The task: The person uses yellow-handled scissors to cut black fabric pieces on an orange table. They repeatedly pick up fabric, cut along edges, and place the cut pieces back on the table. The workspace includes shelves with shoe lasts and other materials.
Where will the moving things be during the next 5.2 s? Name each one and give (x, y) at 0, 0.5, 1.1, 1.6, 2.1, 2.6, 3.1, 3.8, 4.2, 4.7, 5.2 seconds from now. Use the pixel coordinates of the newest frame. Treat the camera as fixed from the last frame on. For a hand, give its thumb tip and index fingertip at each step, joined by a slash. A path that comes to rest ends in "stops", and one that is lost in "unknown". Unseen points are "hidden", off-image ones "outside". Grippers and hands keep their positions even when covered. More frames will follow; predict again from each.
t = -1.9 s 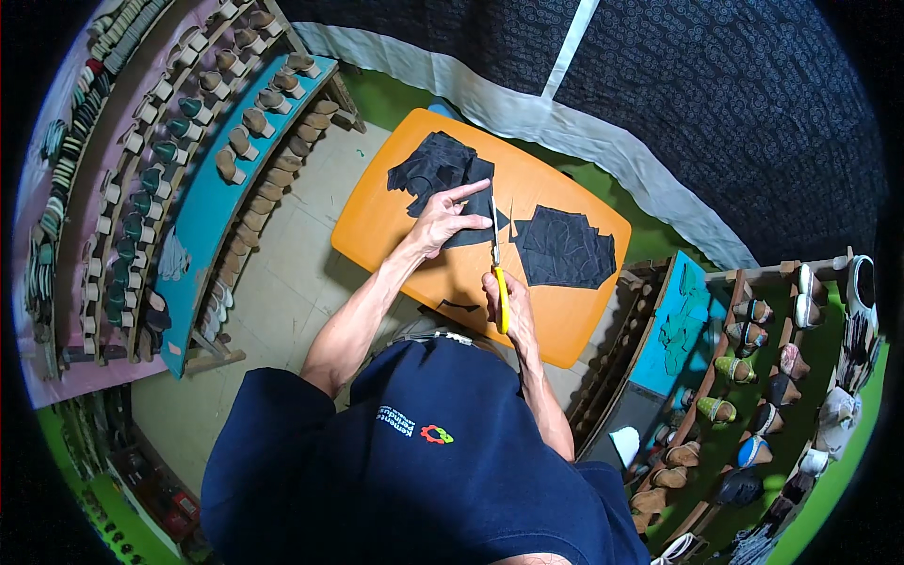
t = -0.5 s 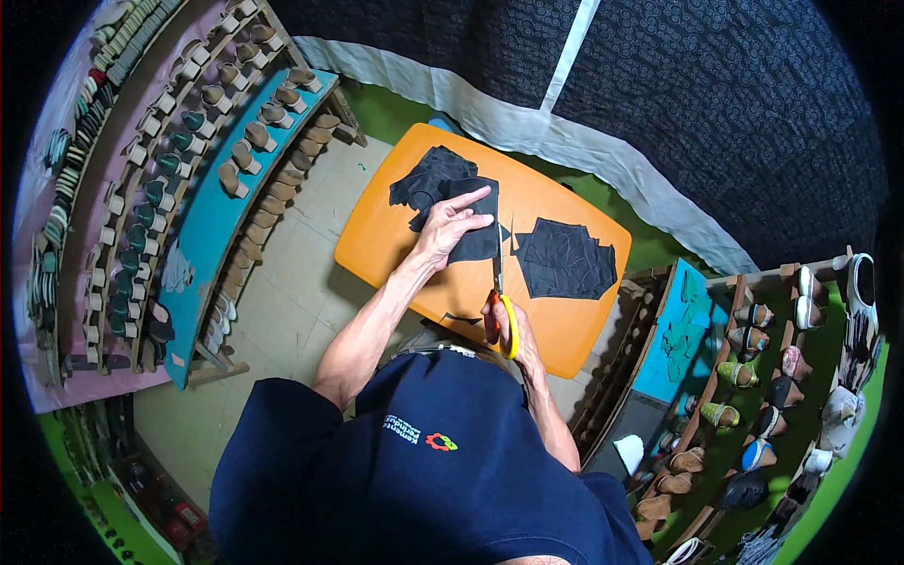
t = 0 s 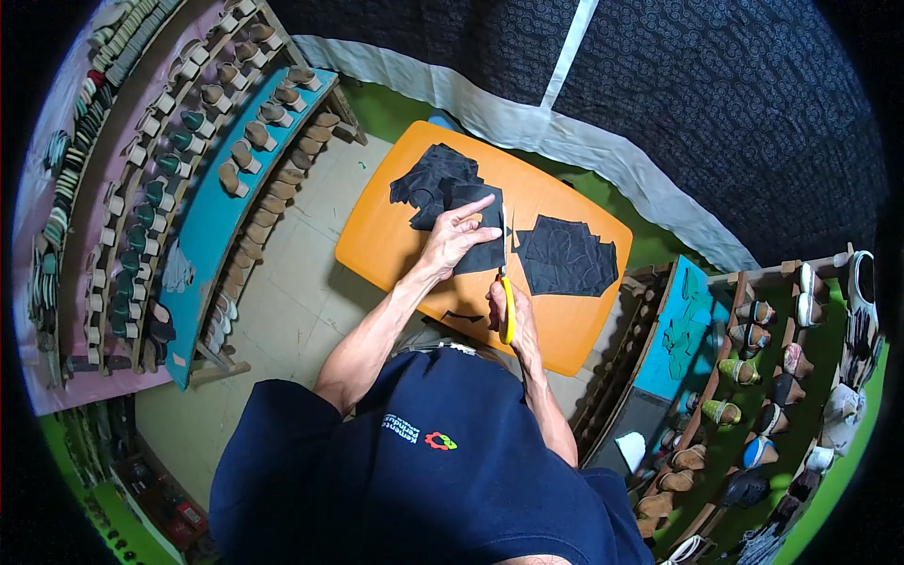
small black fabric piece: (479, 230) (481, 235) (485, 243) (485, 243) (464, 217) (470, 223) (471, 225) (470, 222) (477, 227) (476, 229) (464, 233)
left hand: (495, 239)/(492, 202) (496, 239)/(492, 201) (502, 255)/(500, 214) (500, 248)/(499, 215) (474, 211)/(473, 191) (478, 231)/(477, 195) (481, 232)/(481, 195) (483, 232)/(480, 195) (488, 240)/(486, 201) (484, 236)/(483, 204) (470, 236)/(476, 213)

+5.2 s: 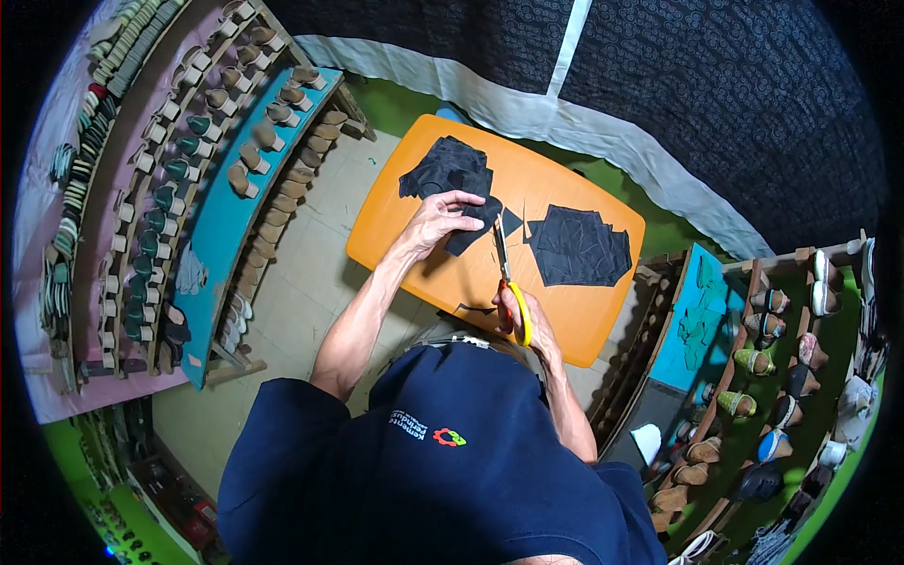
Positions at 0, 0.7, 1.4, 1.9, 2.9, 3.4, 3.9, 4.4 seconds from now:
left hand: (478, 227)/(485, 204) (478, 241)/(492, 211) (481, 234)/(490, 205) (485, 239)/(491, 223) (488, 235)/(493, 210) (481, 240)/(491, 215) (455, 213)/(452, 202) (472, 221)/(476, 201)
right hand: (502, 290)/(499, 308) (498, 287)/(501, 310) (500, 283)/(504, 308) (508, 276)/(496, 298) (508, 277)/(509, 303) (508, 279)/(514, 307) (509, 284)/(521, 309) (501, 289)/(509, 311)

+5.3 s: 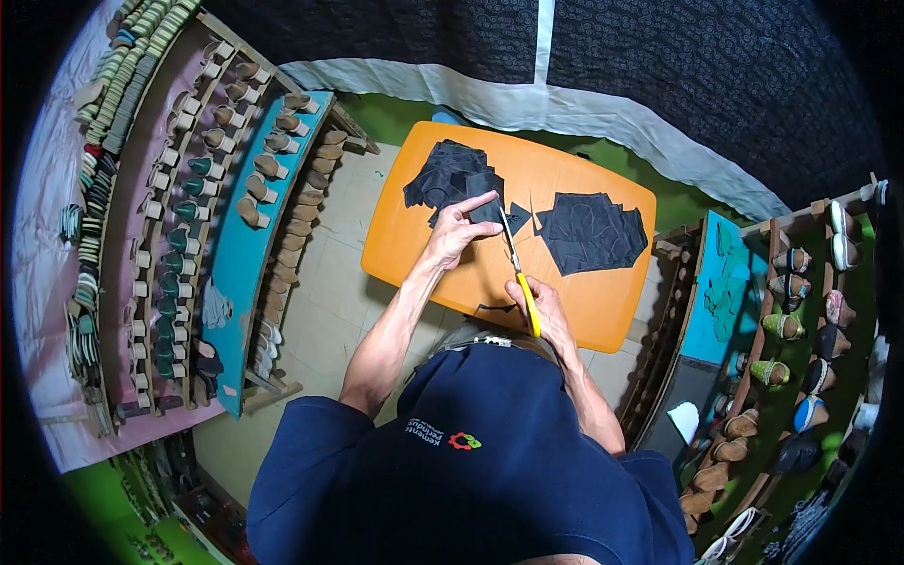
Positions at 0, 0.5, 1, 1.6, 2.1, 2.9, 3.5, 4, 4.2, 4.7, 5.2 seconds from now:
small black fabric piece: (482, 209) (480, 206) (487, 212) (487, 217) (491, 227) (492, 228) (493, 231) (493, 238) stops
left hand: (498, 229)/(496, 195) (493, 229)/(491, 194) (494, 238)/(492, 199) (478, 231)/(488, 203) (487, 242)/(498, 211) (486, 232)/(492, 211) (487, 235)/(494, 208) (487, 245)/(500, 216) stops

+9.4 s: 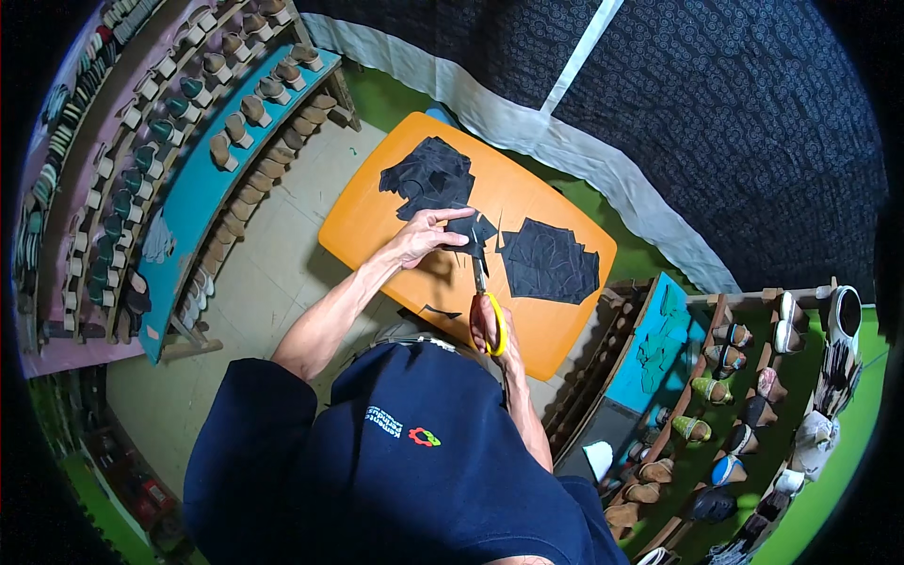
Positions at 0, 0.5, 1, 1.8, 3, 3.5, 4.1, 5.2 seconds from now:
yellow-handled scissors: (480, 288) (480, 288) (481, 284) (480, 281) (475, 282) (473, 285) (466, 301) (507, 347)
small black fabric piece: (465, 234) (463, 230) (466, 234) (467, 244) (463, 251) (460, 256) (447, 258) hidden
left hand: (464, 241)/(472, 212) (466, 242)/(472, 212) (468, 246)/(471, 212) (470, 249)/(471, 219) (466, 256)/(465, 226) (465, 264)/(465, 231) (450, 265)/(445, 231) (486, 252)/(495, 232)
right hand: (482, 295)/(478, 323) (480, 297)/(475, 323) (482, 292)/(478, 322) (474, 288)/(476, 316) (464, 288)/(462, 312) (461, 291)/(461, 313) (453, 313)/(465, 335) (498, 350)/(503, 375)

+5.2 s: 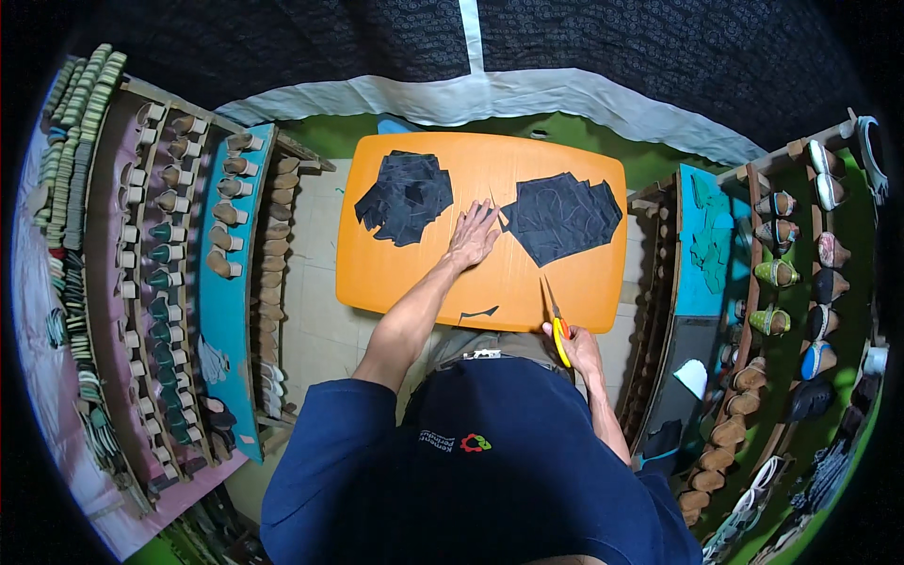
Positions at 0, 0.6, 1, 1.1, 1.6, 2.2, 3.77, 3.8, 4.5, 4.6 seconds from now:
yellow-handled scissors: (555, 319) (540, 305) (532, 302) (535, 305) (564, 318) (571, 306) (521, 285) (520, 284) (505, 275) (509, 284)
large black fabric piece: (559, 218) (559, 218) (559, 218) (559, 218) (561, 217) (566, 217) (432, 193) (424, 189) (433, 238) (439, 262)
triangular black fabric scrap: (483, 222) (477, 308) hidden hidden hidden hidden hidden hidden hidden hidden
left hand: (496, 234)/(496, 210) (486, 332)/(494, 310) (477, 360)/(485, 352) (480, 342)/(484, 336) (525, 216)/(505, 207) (524, 209)/(517, 202) (451, 210)/(434, 178) (449, 203)/(428, 165) (441, 245)/(431, 220) (442, 263)/(437, 241)
right hand: (546, 327)/(563, 347) (531, 315)/(552, 332) (524, 312)/(546, 327) (527, 314)/(547, 329) (555, 324)/(564, 348) (560, 311)/(573, 337) (514, 304)/(520, 314) (511, 303)/(516, 309) (496, 287)/(505, 310) (500, 293)/(510, 316)

